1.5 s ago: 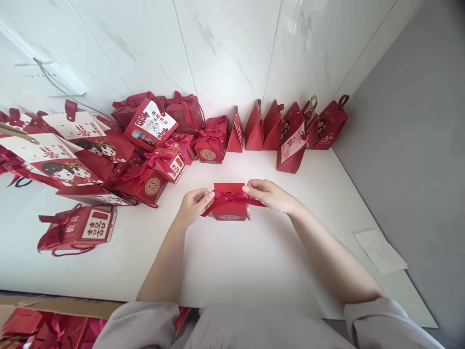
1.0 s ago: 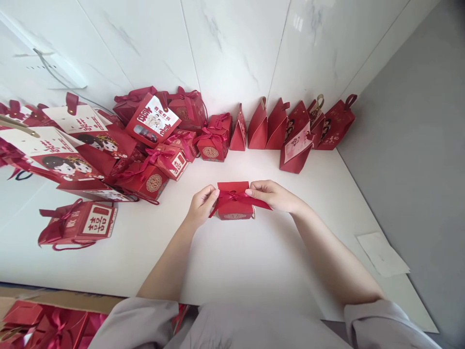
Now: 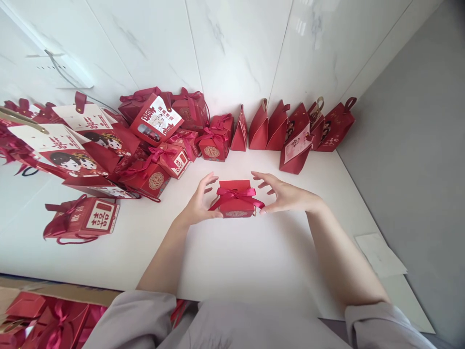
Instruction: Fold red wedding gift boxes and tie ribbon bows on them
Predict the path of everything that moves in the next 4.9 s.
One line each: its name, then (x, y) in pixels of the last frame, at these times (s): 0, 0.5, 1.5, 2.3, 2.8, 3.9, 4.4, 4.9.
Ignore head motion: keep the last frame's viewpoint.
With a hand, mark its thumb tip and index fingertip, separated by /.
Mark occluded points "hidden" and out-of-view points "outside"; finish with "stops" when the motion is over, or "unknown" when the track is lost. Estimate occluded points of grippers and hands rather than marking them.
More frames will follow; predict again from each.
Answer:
red gift box with ribbon bow and gold cord handles: (236, 199) (238, 187) (244, 173) (244, 171) (246, 167) (238, 168) (241, 171) (238, 170)
left hand: (222, 214)/(215, 178) (232, 204)/(231, 184) (229, 180)/(230, 170) (218, 181)/(233, 179) (229, 182)/(233, 182) (230, 178)/(223, 163) (228, 179)/(227, 166) unknown
right hand: (262, 213)/(252, 175) (251, 201)/(240, 178) (256, 179)/(253, 167) (249, 191)/(254, 164) (255, 178)/(258, 162) (253, 182)/(249, 168) (252, 183)/(254, 163) (251, 186)/(254, 164)

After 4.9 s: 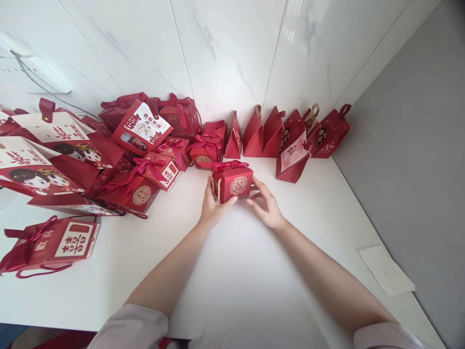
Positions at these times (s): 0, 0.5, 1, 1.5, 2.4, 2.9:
red gift box with ribbon bow and gold cord handles: (233, 182) (221, 175) (223, 178) (221, 176) (243, 192) (229, 183)
right hand: (248, 200)/(251, 176) (253, 189)/(249, 189) (250, 192)/(247, 194) (251, 191)/(247, 194) (256, 189)/(257, 174) (248, 200)/(247, 182)

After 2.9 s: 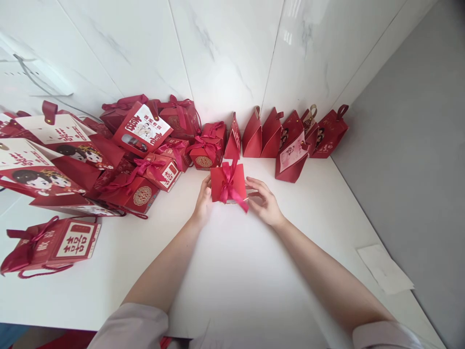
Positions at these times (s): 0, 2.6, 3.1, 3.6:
red gift box with ribbon bow and gold cord handles: (228, 183) (229, 232) stops
right hand: (247, 200)/(246, 183) (259, 189)/(253, 196) stops

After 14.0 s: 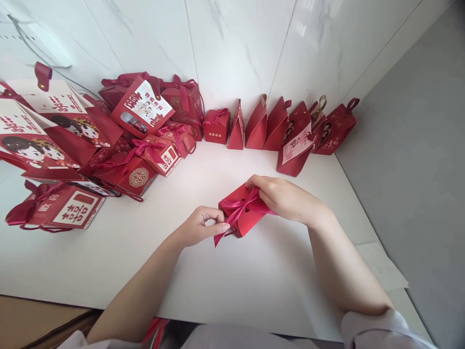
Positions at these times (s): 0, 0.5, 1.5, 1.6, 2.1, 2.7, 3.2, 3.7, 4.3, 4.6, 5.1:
red gift box with ribbon bow and red cord handles: (243, 209) (243, 208) (244, 211) (244, 211) (244, 213) (243, 215) (236, 218) stops
left hand: (229, 225)/(218, 234) (227, 217)/(223, 229) (228, 214)/(224, 227) (227, 215)/(222, 227) (224, 218)/(213, 229) (212, 210)/(209, 212) (225, 213)/(226, 201) (224, 223)/(215, 218) (222, 213)/(216, 224) stops
right hand: (263, 189)/(255, 195) (256, 203)/(259, 199) (259, 199)/(260, 207) (260, 200)/(263, 207) (257, 195)/(254, 208) (258, 197)/(252, 198) (258, 220)/(259, 212) (257, 220)/(270, 214) (254, 212)/(264, 221) (257, 212)/(270, 220) (251, 226)/(254, 224)

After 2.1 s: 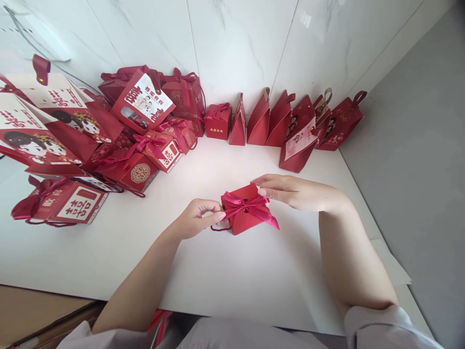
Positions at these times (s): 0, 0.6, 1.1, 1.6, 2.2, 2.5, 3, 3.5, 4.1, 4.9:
red gift box with ribbon bow and red cord handles: (245, 208) (244, 211) (237, 213) stops
left hand: (225, 214)/(214, 225) (213, 205)/(210, 208) (226, 209)/(228, 197) (225, 219)/(216, 214) (223, 209)/(217, 220) (222, 207)/(218, 219) (222, 205)/(217, 217) (221, 204)/(219, 216) (223, 206)/(220, 216) (226, 207)/(220, 217)
right hand: (259, 190)/(256, 204) (260, 192)/(253, 193) (259, 216)/(260, 207) (258, 216)/(272, 209) (256, 207)/(266, 216) (258, 208)/(272, 215) (252, 221)/(255, 219) (243, 216)/(248, 213) (247, 205)/(255, 213) (256, 211)/(261, 215)

